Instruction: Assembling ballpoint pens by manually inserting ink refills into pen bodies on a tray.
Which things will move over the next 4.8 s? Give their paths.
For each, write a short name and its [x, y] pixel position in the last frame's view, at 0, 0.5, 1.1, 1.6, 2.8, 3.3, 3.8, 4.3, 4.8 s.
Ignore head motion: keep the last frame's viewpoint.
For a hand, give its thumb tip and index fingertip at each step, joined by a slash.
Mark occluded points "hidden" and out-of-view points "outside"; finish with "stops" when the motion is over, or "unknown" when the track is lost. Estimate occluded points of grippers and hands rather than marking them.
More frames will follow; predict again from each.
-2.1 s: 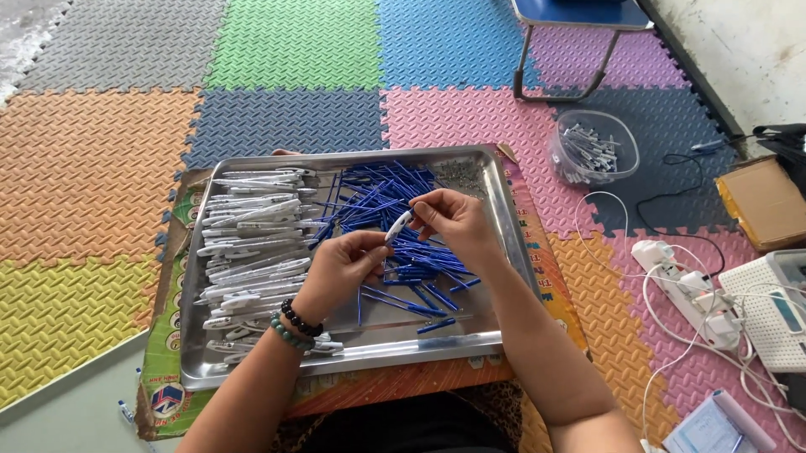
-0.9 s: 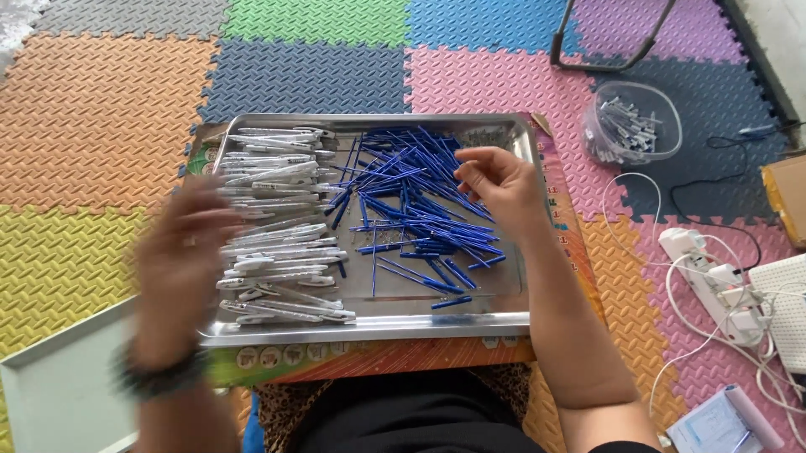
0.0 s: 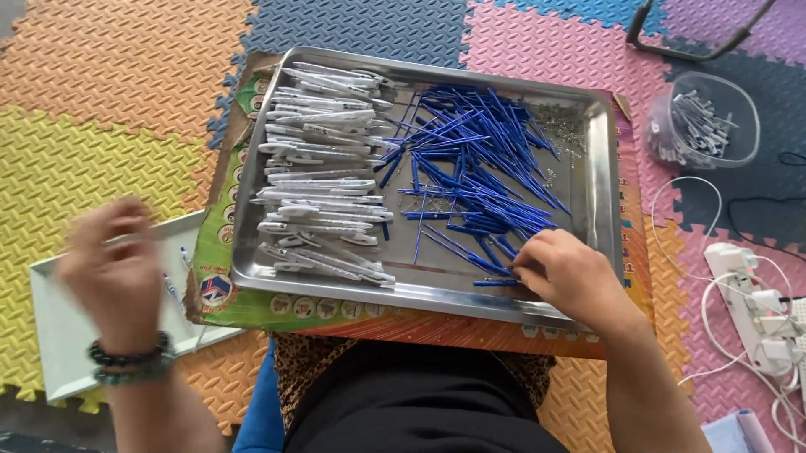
white ballpoint pen: [351, 267] [364, 276] [413, 261] [454, 258] [439, 246] [450, 252] [436, 250] [430, 246] [437, 253]
thin blue ink refill: hidden hidden hidden hidden [502, 217] [484, 231] hidden hidden hidden
blue pen plunger: [489, 267] [489, 267] [489, 267] [489, 267] [489, 267] [489, 267] [489, 267] [477, 257] [462, 244]
left hand: [153, 229]/[146, 208] [377, 278]/[384, 273] [415, 267]/[426, 253] [456, 269]/[466, 247] [444, 263]/[450, 238] [452, 272]/[459, 244] [445, 260]/[451, 230] [437, 253]/[440, 222] [443, 259]/[444, 227]
right hand: [525, 269]/[525, 263] [534, 247]/[528, 234] [519, 248]/[524, 238] [477, 252]/[481, 242] [538, 209]/[529, 205] [526, 209]/[519, 205] [503, 232]/[503, 224] [495, 256]/[486, 240] [467, 248]/[468, 246]

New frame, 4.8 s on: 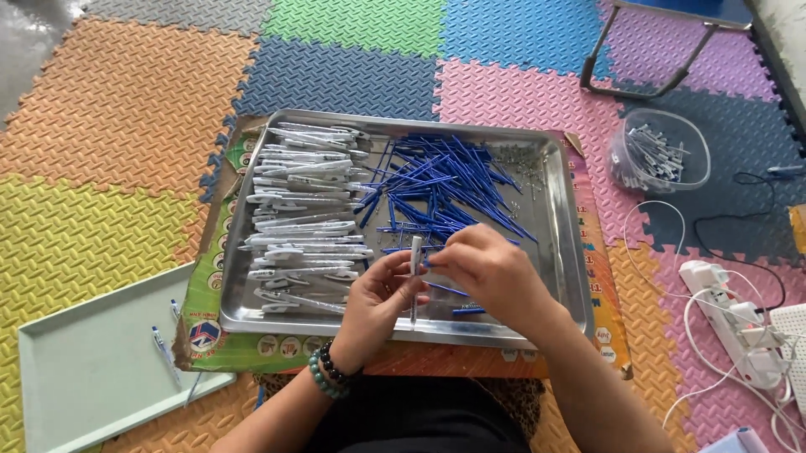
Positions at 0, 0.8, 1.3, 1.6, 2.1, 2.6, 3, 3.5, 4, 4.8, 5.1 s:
white ballpoint pen: [414, 277] [423, 272] [429, 274] [427, 272] [424, 272] [424, 270] [426, 266] [426, 269] [427, 270] [83, 289] [133, 345]
blue pen plunger: [429, 263] [454, 235] [450, 248] [448, 228] [443, 230] [437, 237] hidden hidden hidden hidden hidden
left hand: [416, 280]/[416, 251] [427, 284]/[427, 255] [429, 288]/[432, 258] [427, 286]/[432, 257] [424, 283]/[428, 253] [424, 282]/[427, 252] [422, 283]/[429, 262] [423, 285]/[429, 266] [423, 285]/[430, 267] [98, 302]/[88, 297] [119, 349]/[110, 347]
right hand: [434, 267]/[435, 265] [464, 236]/[458, 229] [463, 245]/[454, 240] [448, 245]/[446, 209] [446, 227]/[445, 211] [444, 229]/[434, 220] [448, 226]/[440, 225] [450, 228]/[443, 232] [451, 229]/[439, 230] [469, 299]/[466, 294] [472, 298]/[469, 292]

